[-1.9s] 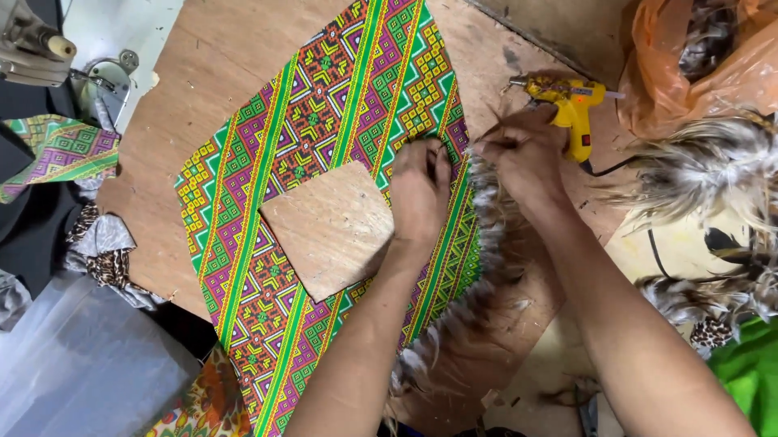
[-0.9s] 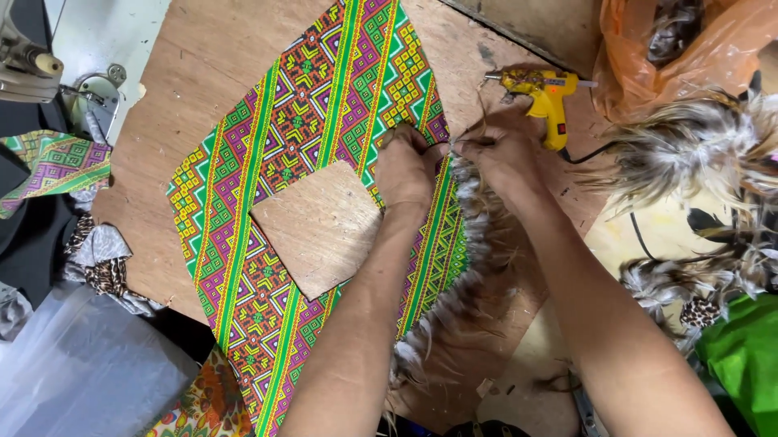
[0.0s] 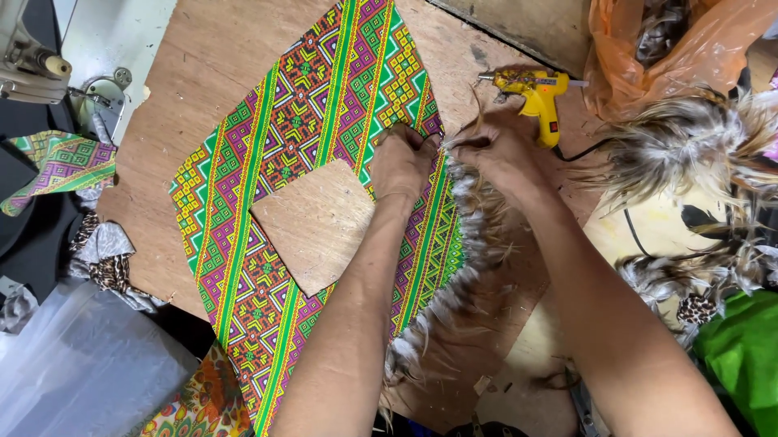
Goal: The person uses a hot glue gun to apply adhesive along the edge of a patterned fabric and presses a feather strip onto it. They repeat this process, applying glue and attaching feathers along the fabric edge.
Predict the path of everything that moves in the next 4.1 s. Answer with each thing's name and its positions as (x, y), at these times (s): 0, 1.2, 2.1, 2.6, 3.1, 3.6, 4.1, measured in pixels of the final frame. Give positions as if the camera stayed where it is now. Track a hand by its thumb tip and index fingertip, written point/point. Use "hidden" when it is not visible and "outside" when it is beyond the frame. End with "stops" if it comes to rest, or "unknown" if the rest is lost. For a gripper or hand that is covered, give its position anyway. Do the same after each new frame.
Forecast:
left hand: (436, 141)/(421, 147) (334, 203)/(361, 211) (414, 152)/(398, 170) (396, 150)/(393, 158) (406, 151)/(396, 164) (405, 151)/(395, 165) (396, 150)/(392, 156)
right hand: (449, 151)/(449, 140) (449, 114)/(457, 124) (446, 144)/(453, 135) (552, 137)/(537, 148) (457, 175)/(447, 160) (463, 177)/(446, 162) (429, 133)/(433, 107)

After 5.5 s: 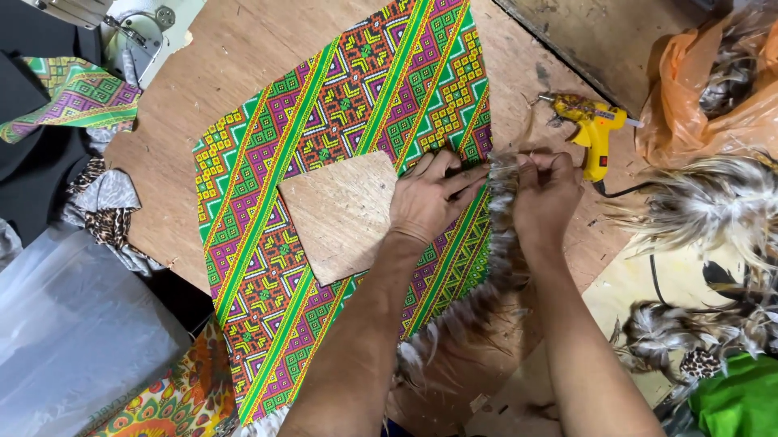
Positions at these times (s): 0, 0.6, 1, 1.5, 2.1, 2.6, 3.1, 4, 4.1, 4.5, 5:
small grey-brown feather: hidden hidden hidden hidden hidden hidden (544, 200) (602, 241) (616, 255) (657, 384) (659, 399)
left hand: (482, 179)/(489, 170) (485, 185)/(489, 173) (482, 180)/(483, 171) (456, 159)/(443, 167) (373, 336)/(362, 351) outside outside (444, 377)/(447, 363) (494, 369)/(495, 372) (665, 385)/(639, 372) (667, 436)/(663, 418)
right hand: (522, 157)/(532, 162) (491, 171)/(528, 165) (500, 172)/(530, 161) (617, 237)/(621, 232) outside (586, 381)/(570, 376) (548, 205)/(536, 184) (622, 273)/(625, 262) (637, 290)/(636, 286) (670, 399)/(671, 398) outside/(674, 415)

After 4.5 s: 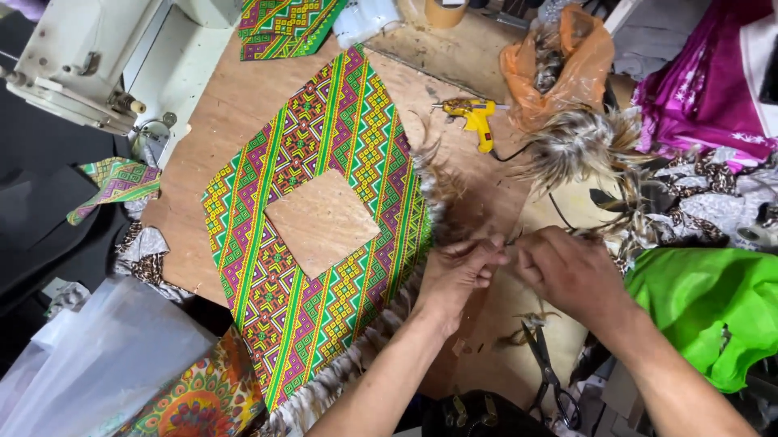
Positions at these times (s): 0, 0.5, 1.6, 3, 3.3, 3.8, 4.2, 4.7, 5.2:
small grey-brown feather: (511, 244) (506, 249) (428, 170) hidden hidden hidden hidden hidden hidden
small pale feather: hidden hidden hidden hidden (543, 284) (521, 279) (513, 266) (464, 229) (432, 178)
left hand: (504, 237)/(502, 243) (516, 269)/(513, 260) (406, 195)/(405, 192) (397, 190)/(402, 189) (405, 230)/(407, 230) (507, 288)/(499, 281) (502, 258)/(503, 261) (445, 227)/(448, 228) (410, 178)/(415, 181)
right hand: (524, 253)/(523, 251) (526, 281)/(521, 257) (428, 172)/(428, 172) (611, 227)/(621, 252) (537, 298)/(544, 296) (525, 280)/(526, 274) (550, 265)/(551, 244) (525, 250)/(531, 231) (444, 174)/(447, 174)

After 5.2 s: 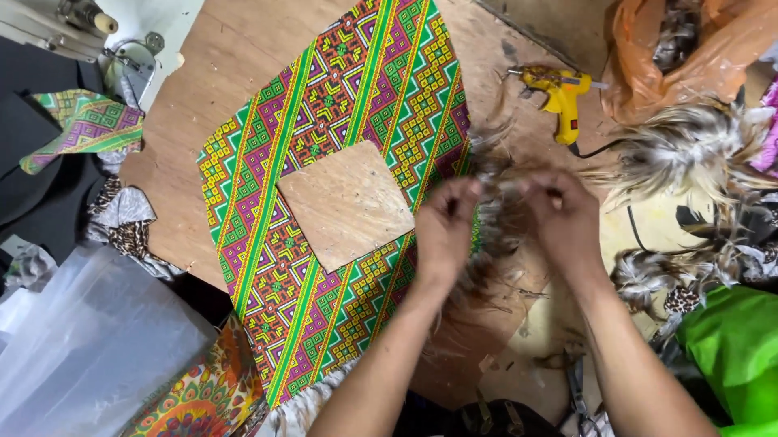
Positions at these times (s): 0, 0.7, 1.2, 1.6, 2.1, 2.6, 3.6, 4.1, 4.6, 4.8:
patterned fabric with feather trim: (333, 137) (333, 137) (333, 137) (333, 137) (333, 137) (333, 137) (333, 137) (333, 137) (330, 122) (342, 110)
small pale feather: (501, 183) (485, 157) (486, 159) (486, 157) hidden hidden hidden hidden hidden hidden
left hand: (474, 181)/(478, 183) (461, 165)/(458, 167) (460, 163)/(457, 166) (459, 162)/(457, 166) (412, 214)/(416, 206) outside outside (368, 314)/(386, 298) (443, 204)/(403, 194) (428, 175)/(411, 198)
right hand: (519, 181)/(521, 180) (489, 153)/(494, 159) (479, 163)/(484, 159) (486, 163)/(485, 159) (609, 190)/(621, 184) (610, 349)/(607, 368) (460, 393)/(458, 381) outside/(503, 405) (554, 402)/(551, 388) (542, 395)/(540, 383)

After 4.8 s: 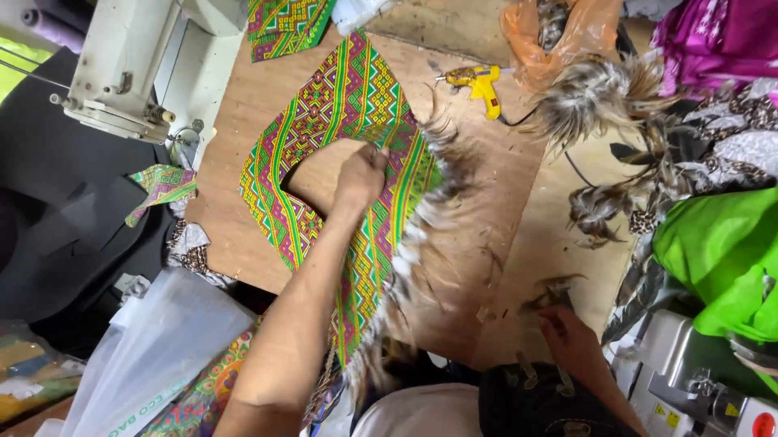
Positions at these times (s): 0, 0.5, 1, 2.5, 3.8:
patterned fabric with feather trim: (326, 126) (323, 138) (322, 129) (285, 180) (275, 181)
left hand: (385, 147)/(379, 169) (367, 150)/(366, 161) (323, 106)/(328, 110) (359, 205)/(348, 208) (484, 198)/(481, 195)
right hand: (542, 322)/(542, 316) (530, 301)/(530, 292) (536, 310)/(535, 309) (511, 168)/(522, 158) (433, 64)/(436, 49)

